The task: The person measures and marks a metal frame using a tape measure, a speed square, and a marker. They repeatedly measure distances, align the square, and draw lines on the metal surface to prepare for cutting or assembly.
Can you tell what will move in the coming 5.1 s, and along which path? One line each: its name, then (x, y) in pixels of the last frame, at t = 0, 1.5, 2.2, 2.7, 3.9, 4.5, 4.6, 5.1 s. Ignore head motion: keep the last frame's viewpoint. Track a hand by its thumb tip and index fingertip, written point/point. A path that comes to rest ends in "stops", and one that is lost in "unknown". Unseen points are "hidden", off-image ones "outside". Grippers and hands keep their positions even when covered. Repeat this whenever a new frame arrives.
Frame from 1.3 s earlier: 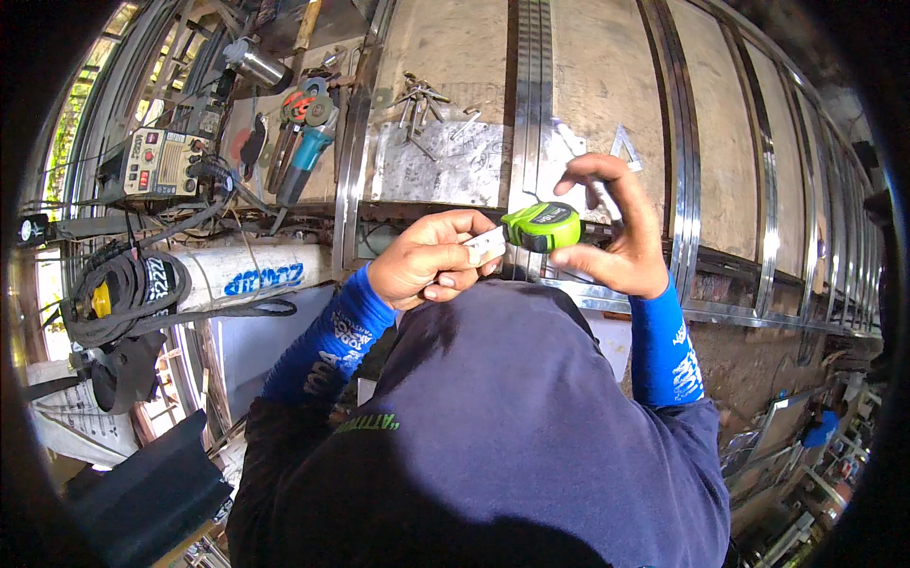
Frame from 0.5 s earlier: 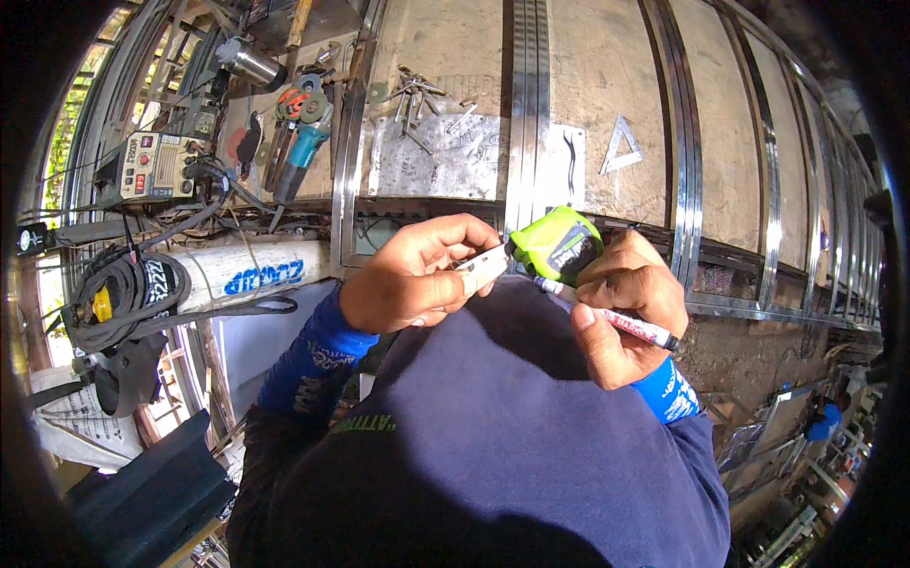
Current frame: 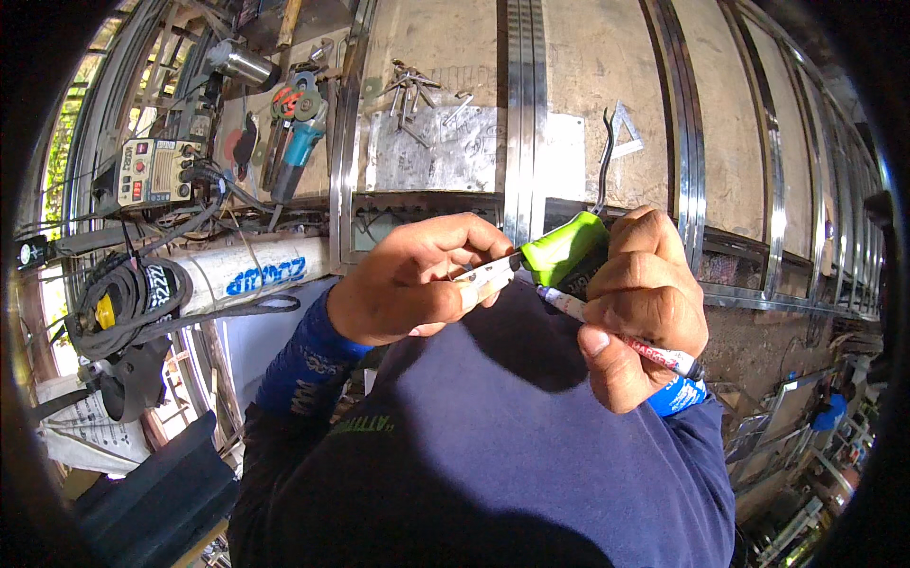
green tape measure: (566, 250) (566, 251) (568, 251) (567, 251) (464, 160) (471, 124) stops
white marker pen: (626, 335) (624, 336) (626, 333) (623, 331) hidden (652, 152) (651, 152) (642, 147)
small steel hinge piece: (483, 278) (485, 282) (487, 284) (486, 285) (384, 276) (385, 222) (389, 217) (412, 198)
left hand: (483, 291)/(505, 266) (477, 305)/(506, 283) (472, 306)/(481, 301) (477, 308)/(508, 282) (395, 285)/(389, 270) (394, 229)/(388, 208) (400, 225)/(393, 203) (423, 215)/(407, 177)
right hand: (581, 339)/(601, 317) (576, 331)/(590, 315) (582, 336)/(595, 317) (580, 330)/(589, 310) (454, 164)/(463, 149) (620, 150)/(650, 142) (610, 155)/(649, 146) (620, 142)/(648, 139)

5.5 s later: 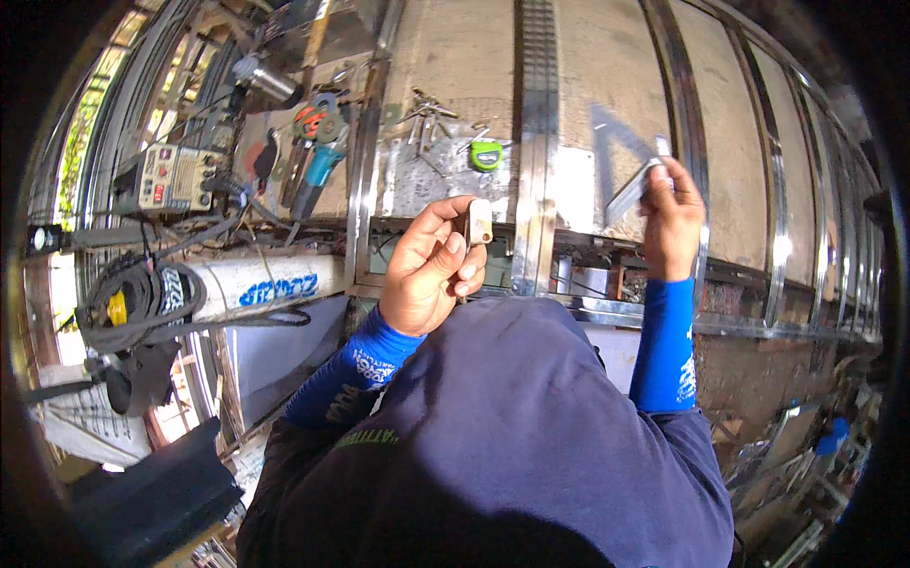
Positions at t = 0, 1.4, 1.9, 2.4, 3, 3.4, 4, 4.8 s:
white marker pen: (664, 159) (583, 237) (578, 243) (573, 245) (570, 249) (567, 250) (566, 254) (563, 263)
metal speed square: (623, 160) (536, 280) (528, 274) (528, 270) (527, 270) (520, 274) (515, 275) (513, 278)
small steel hinge piece: (479, 223) (558, 242) (549, 239) (542, 238) (541, 240) (531, 269) (531, 242) (528, 244)
left hand: (458, 240)/(473, 200) (543, 275)/(550, 231) (541, 262)/(538, 226) (536, 260)/(536, 228) (540, 267)/(533, 227) (520, 268)/(532, 226) (526, 264)/(527, 228) (522, 265)/(524, 233)
right hand: (650, 176)/(649, 166) (571, 269)/(563, 248) (562, 262)/(554, 250) (559, 257)/(547, 249) (558, 262)/(545, 253) (551, 262)/(541, 254) (546, 262)/(537, 257) (542, 270)/(535, 260)

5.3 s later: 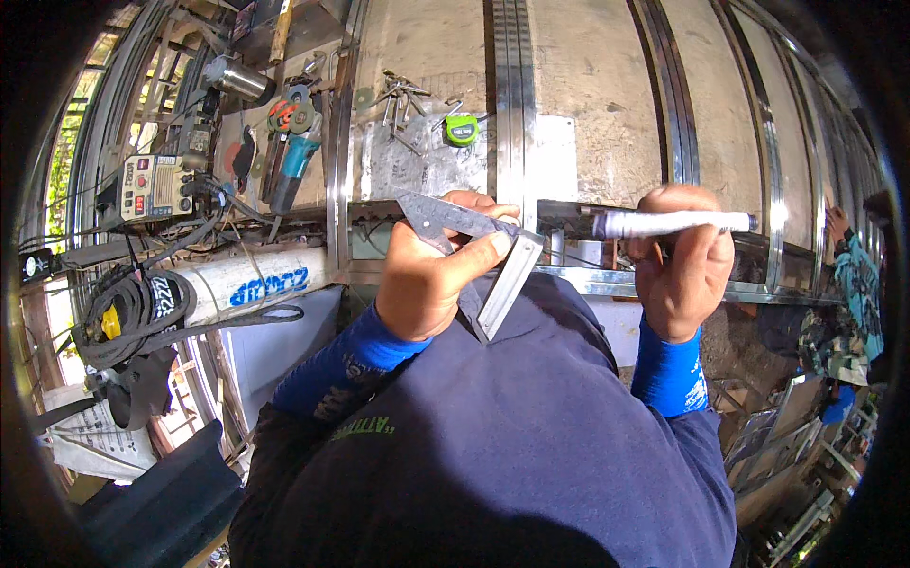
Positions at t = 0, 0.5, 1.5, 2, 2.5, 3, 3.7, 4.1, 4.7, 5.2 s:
white marker pen: (668, 223) (611, 236) (634, 243) (621, 242) (656, 252) (645, 497) (557, 290) (524, 232) (615, 186) (627, 225)
metal speed square: (475, 248) (472, 254) (478, 253) (476, 256) (472, 255) (468, 255) (464, 257) (449, 249) (571, 173) (592, 191)
small steel hinge piece: (506, 223) (509, 228) (516, 228) (517, 231) (514, 230) hidden hidden (472, 214) (450, 156) hidden
left hand: (500, 242)/(500, 206) (501, 250)/(496, 210) (507, 246)/(503, 210) (508, 251)/(504, 212) (503, 247)/(500, 214) (481, 241)/(485, 206) (479, 240)/(483, 206) (462, 230)/(476, 209) (455, 156)/(457, 152) (458, 101)/(444, 86)
right hand: (689, 227)/(648, 192) (591, 235)/(584, 222) (617, 236)/(610, 230) (589, 239)/(587, 229) (643, 244)/(628, 236) (642, 552)/outside (663, 511)/(661, 521) (496, 245)/(495, 256) (598, 170)/(593, 185) (617, 206)/(608, 220)

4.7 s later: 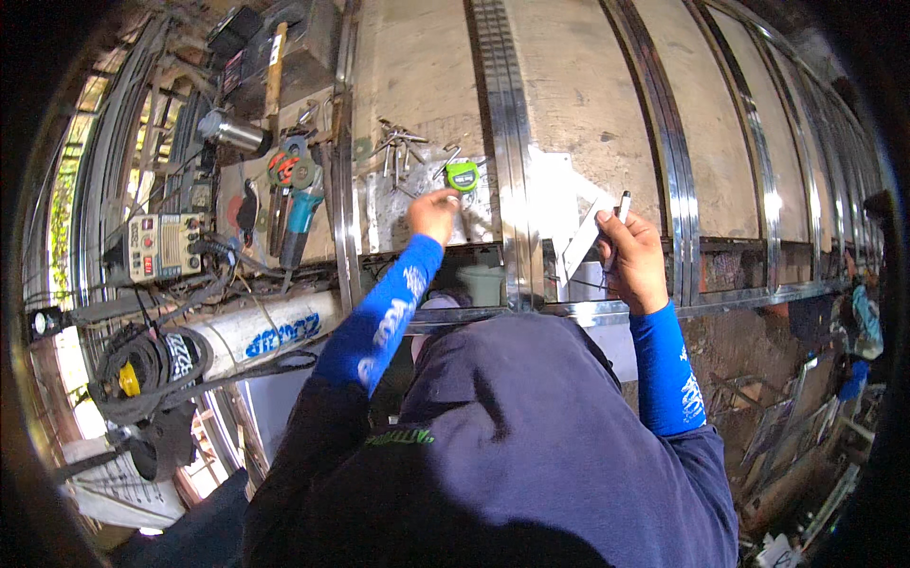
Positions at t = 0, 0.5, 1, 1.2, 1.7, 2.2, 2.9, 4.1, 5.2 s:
green tape measure: (462, 175) (462, 175) (462, 175) (462, 175) (462, 175) (462, 175) (462, 175) (462, 175) (518, 207)
white marker pen: (617, 227) (630, 260) (638, 271) (639, 281) (650, 311) (652, 349) hidden (532, 246) hidden
metal speed square: (576, 224) (594, 238) (605, 244) (609, 254) (631, 274) (643, 312) (622, 192) (624, 168) (624, 168)
small steel hinge piece: (452, 202) hidden hidden hidden hidden hidden (574, 158) stops
small steel hinge piece: (448, 156) (456, 157) (461, 157) (460, 161) (452, 135) (585, 153) (580, 145) stops
small steel hinge piece: hidden hidden hidden hidden hidden hidden hidden (385, 161) (378, 225)
left hand: (458, 202)/(459, 197) (455, 144)/(439, 129) (457, 170)/(451, 152) (452, 170)/(449, 151) (454, 144)/(450, 122) (575, 155)/(592, 118) (457, 312)/(454, 291) (378, 169)/(379, 163) (361, 222)/(383, 196)
right hand: (600, 213)/(595, 229) (619, 243)/(611, 258) (628, 253)/(621, 265) (630, 265)/(621, 274) (648, 291)/(637, 302) (649, 333)/(637, 339) (629, 205)/(623, 210) (531, 254)/(525, 232) (535, 176)/(501, 195)

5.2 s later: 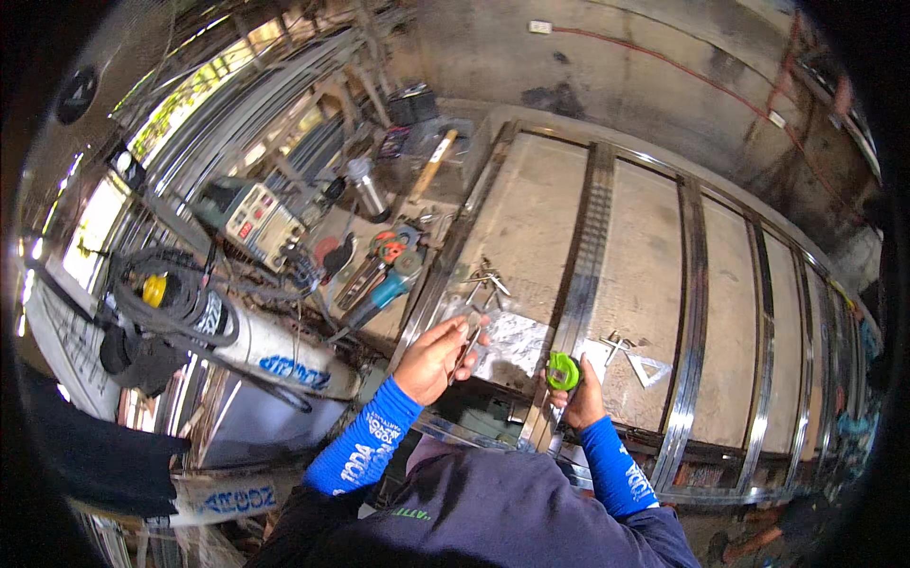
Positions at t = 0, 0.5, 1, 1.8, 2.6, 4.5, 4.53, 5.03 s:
green tape measure: (562, 372) (592, 400) (565, 382) (551, 420) (589, 425) (558, 444) (558, 445) (548, 436)
white marker pen: hidden hidden hidden hidden hidden (590, 430) (590, 430) (626, 438)
small steel hinge piece: (471, 338) (525, 362) (509, 382) (506, 381) (519, 414) (511, 447) stops
left hand: (462, 329)/(483, 320) (525, 364)/(539, 360) (515, 371)/(527, 370) (497, 367)/(521, 369) (507, 435)/(531, 422) (499, 451)/(515, 454) (498, 451)/(514, 455) (506, 448)/(512, 459)
right hand: (583, 354)/(552, 359) (611, 389)/(587, 388) (562, 383)/(562, 370) (545, 431)/(545, 401) (586, 440)/(580, 413) (565, 440)/(548, 434) (564, 439)/(547, 433) (674, 405)/(620, 413)

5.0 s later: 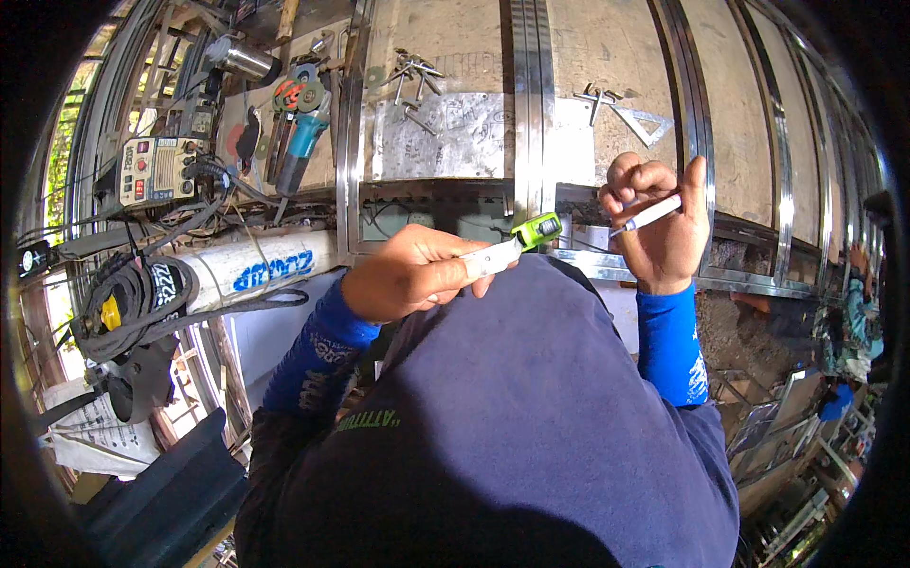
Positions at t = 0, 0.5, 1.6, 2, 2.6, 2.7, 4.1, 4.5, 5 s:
green tape measure: (537, 230) (526, 234) (556, 223) (553, 229) (551, 236) (551, 237) (561, 229) (571, 219) (518, 199)
white marker pen: (650, 214) (628, 262) (689, 308) (697, 304) (698, 305) (697, 306) (713, 271) (636, 192) (548, 204)
small steel hinge piece: (491, 260) (488, 271) (520, 267) (524, 266) (527, 271) (527, 272) (535, 275) (505, 265) (403, 215)
left hand: (482, 263)/(499, 275) (474, 288)/(501, 285) (512, 285)/(535, 295) (511, 283)/(541, 284) (515, 287)/(526, 310) (514, 288)/(525, 313) (539, 292)/(528, 319) (503, 277)/(521, 278) (406, 230)/(402, 217)
right hand: (704, 164)/(631, 178) (629, 284)/(608, 237) (649, 335)/(623, 274) (635, 324)/(619, 272) (651, 343)/(635, 272) (651, 344)/(634, 272) (714, 302)/(653, 260) (591, 226)/(585, 159) (528, 218)/(530, 189)

